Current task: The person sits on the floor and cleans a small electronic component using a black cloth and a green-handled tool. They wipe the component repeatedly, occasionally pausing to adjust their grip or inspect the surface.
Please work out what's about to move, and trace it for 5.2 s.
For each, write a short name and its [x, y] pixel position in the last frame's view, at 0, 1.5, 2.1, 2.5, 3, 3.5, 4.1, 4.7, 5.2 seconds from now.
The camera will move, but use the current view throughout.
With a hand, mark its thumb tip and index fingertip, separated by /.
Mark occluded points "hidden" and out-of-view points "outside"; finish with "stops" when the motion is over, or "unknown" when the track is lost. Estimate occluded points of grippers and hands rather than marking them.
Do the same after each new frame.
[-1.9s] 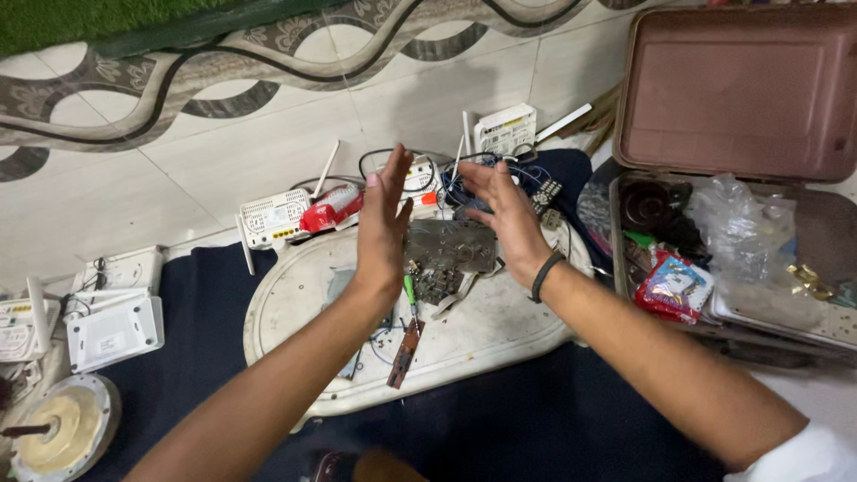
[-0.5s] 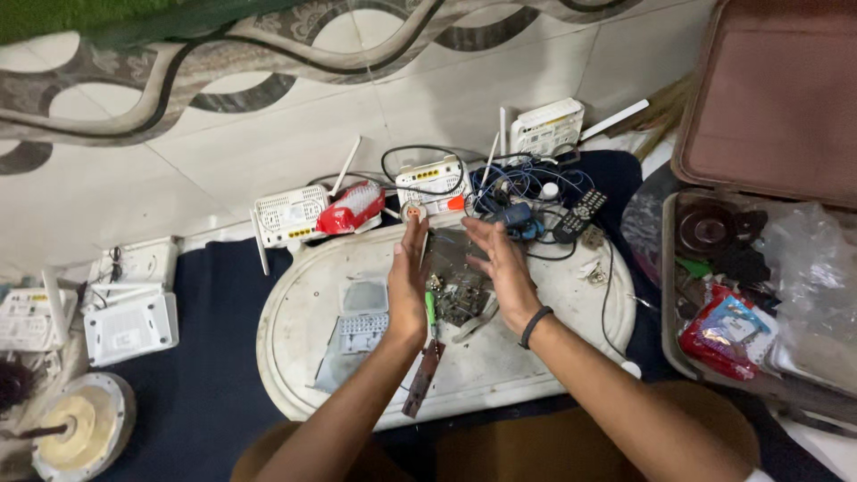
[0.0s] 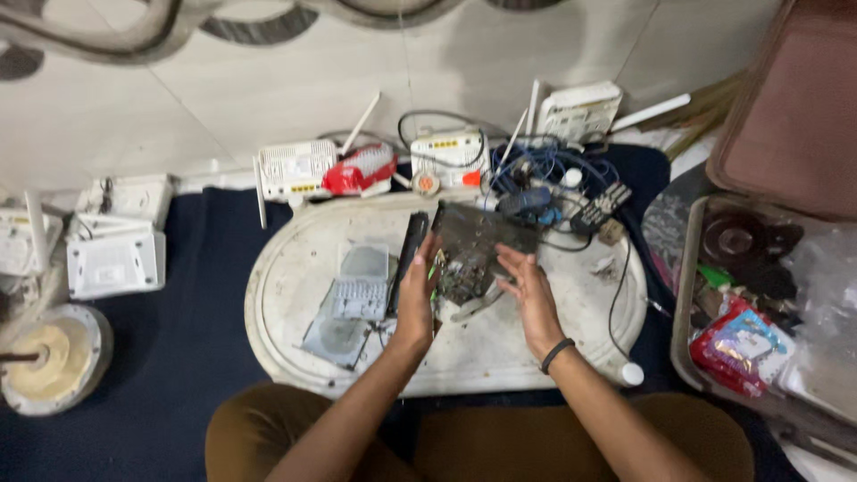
black cloth: [766, 274] [766, 274] [766, 274] [766, 274] [766, 274] [729, 275] [736, 234] [714, 255] [702, 247]
left hand: [417, 257]/[429, 236] [455, 303]/[455, 286] [489, 291]/[491, 273] [610, 261]/[614, 241] [750, 280]/[759, 263] [738, 279]/[747, 264] [746, 256]/[736, 233] [696, 257]/[706, 252] [679, 251]/[680, 250]
right hand: [533, 257]/[501, 250] [478, 304]/[476, 285] [522, 275]/[525, 257] [662, 260]/[669, 246] [773, 285]/[786, 275] [751, 287]/[768, 266] [748, 267]/[754, 252] [766, 296]/[771, 285] [709, 306]/[727, 292]

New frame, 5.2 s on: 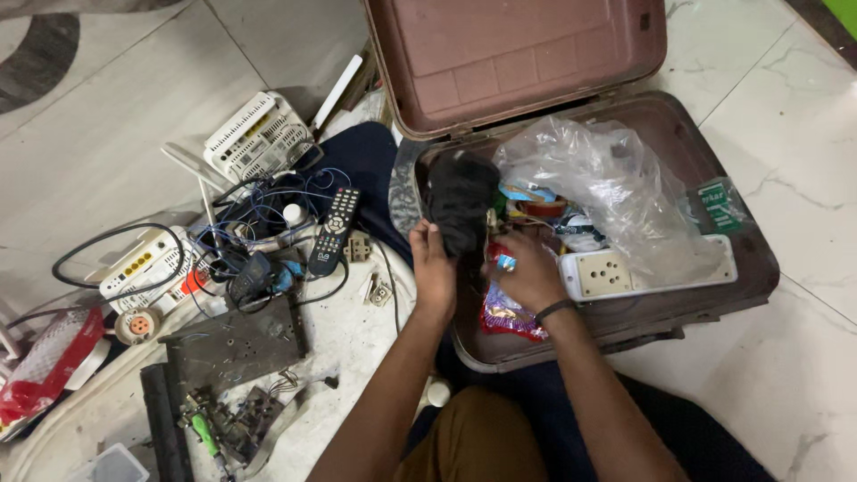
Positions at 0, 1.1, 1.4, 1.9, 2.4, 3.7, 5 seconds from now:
black cloth: [461, 201] [460, 213] [444, 211] [424, 217] [425, 229] [308, 368] [378, 436]
shiny blue and purple packet: [506, 292] [551, 244] stops
left hand: [432, 231]/[436, 224] [426, 232]/[436, 219] [393, 236]/[431, 213] [398, 247]/[393, 223] [406, 259]/[408, 236] [253, 405]/[256, 384] [344, 454]/[342, 428]
right hand: [482, 271]/[494, 240] [466, 257]/[483, 187] [459, 249]/[468, 214] [479, 241]/[500, 191] [451, 253]/[449, 224] [310, 396]/[301, 373] [273, 393]/[252, 403]

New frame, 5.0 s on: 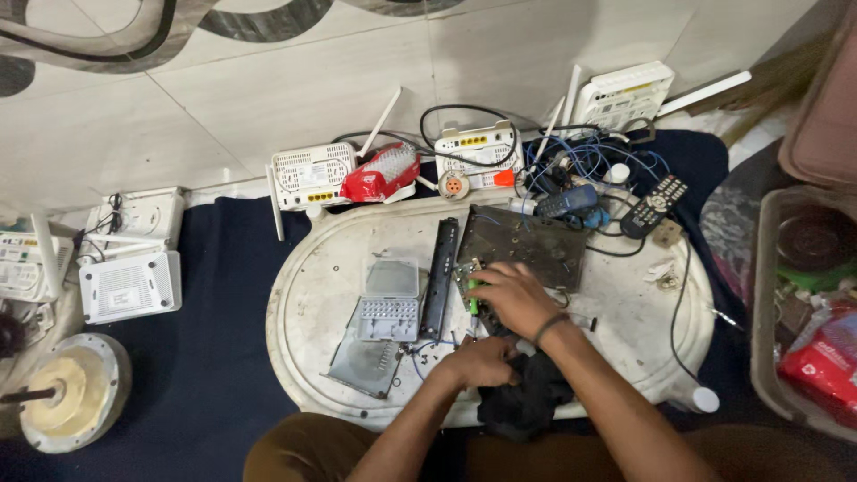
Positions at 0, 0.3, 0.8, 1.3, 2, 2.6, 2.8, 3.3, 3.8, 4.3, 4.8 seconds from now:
black cloth: [524, 392] [522, 380] [499, 338] [510, 335] [505, 336] [496, 333] [498, 340] [494, 329] [514, 366] stops
green-handled screwdriver: [474, 297] [475, 303] [535, 319] [553, 314] [544, 322] [561, 316] [552, 321] [586, 319] [561, 316] [551, 319] [548, 317]
left hand: [512, 385]/[509, 365] [507, 361]/[502, 356] [474, 294]/[479, 290] [472, 310]/[487, 294] [508, 313]/[515, 303] [490, 295]/[494, 281] [501, 302]/[503, 298] [465, 276]/[478, 279] [519, 334]/[516, 307] [486, 288]/[494, 287] [484, 285]/[488, 283]
right hand: [491, 299]/[470, 295] [488, 303]/[477, 295] [538, 326]/[536, 308] [549, 315]/[543, 308] [545, 325]/[542, 315] [559, 311]/[553, 307] [548, 318]/[545, 317] [566, 314]/[573, 313] [555, 313]/[550, 305] [543, 314]/[540, 310] [542, 315]/[537, 310]

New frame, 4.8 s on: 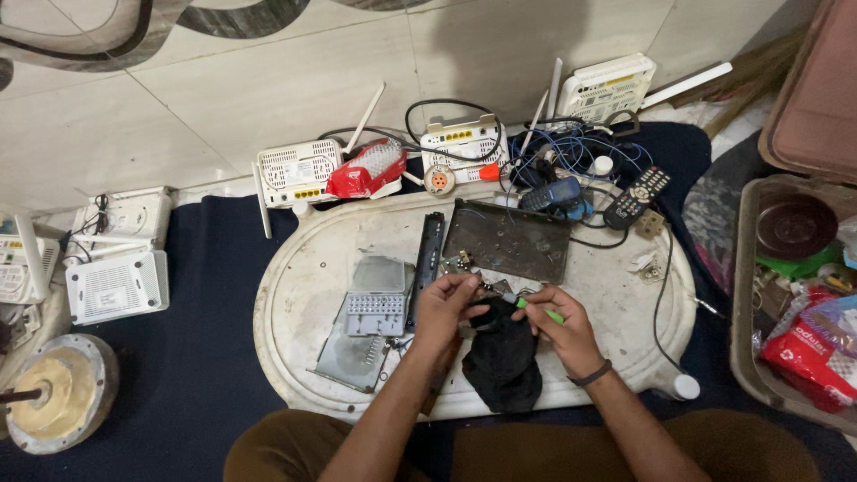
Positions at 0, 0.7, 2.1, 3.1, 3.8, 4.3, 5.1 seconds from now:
left hand: [474, 279]/[478, 278] [399, 289]/[396, 285] [385, 300]/[382, 299] [390, 298]/[386, 299] [384, 297]/[381, 296] [386, 300]/[384, 295] [384, 293]/[382, 289]

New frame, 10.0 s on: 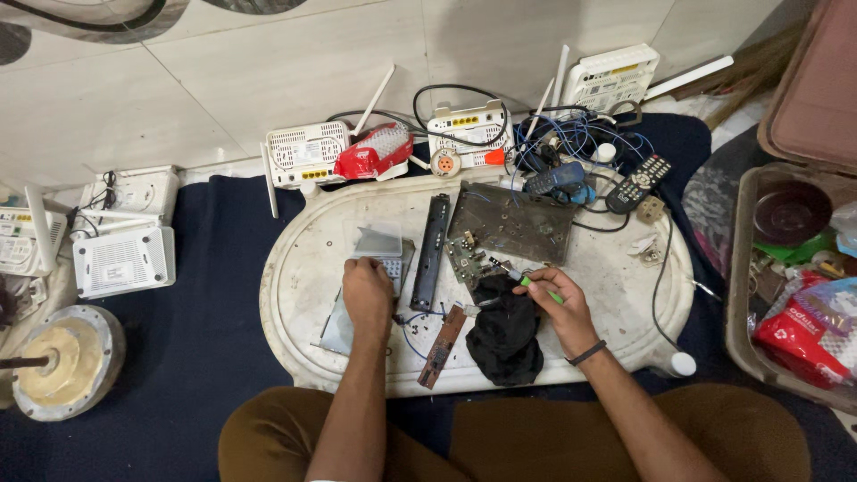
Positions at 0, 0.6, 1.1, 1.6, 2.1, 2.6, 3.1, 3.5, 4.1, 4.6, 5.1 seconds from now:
green-handled screwdriver: [537, 287] [537, 285] [537, 287] [536, 287] [534, 287] [535, 287] [535, 288] [536, 287] [527, 293] stops
left hand: [379, 265]/[376, 265] [365, 251]/[371, 260] [383, 269]/[381, 267] [386, 270]/[384, 270] [384, 267]/[381, 271] [384, 266]/[381, 270] [380, 264]/[381, 269] [400, 254]/[394, 253] [455, 270]/[457, 275] stops
right hand: [531, 286]/[527, 280] [534, 284]/[529, 277] [533, 285]/[528, 278] [532, 286]/[527, 279] [531, 286]/[526, 280] [531, 286]/[527, 280] [531, 287]/[527, 281] [532, 285]/[528, 279] [521, 295]/[518, 284] stops

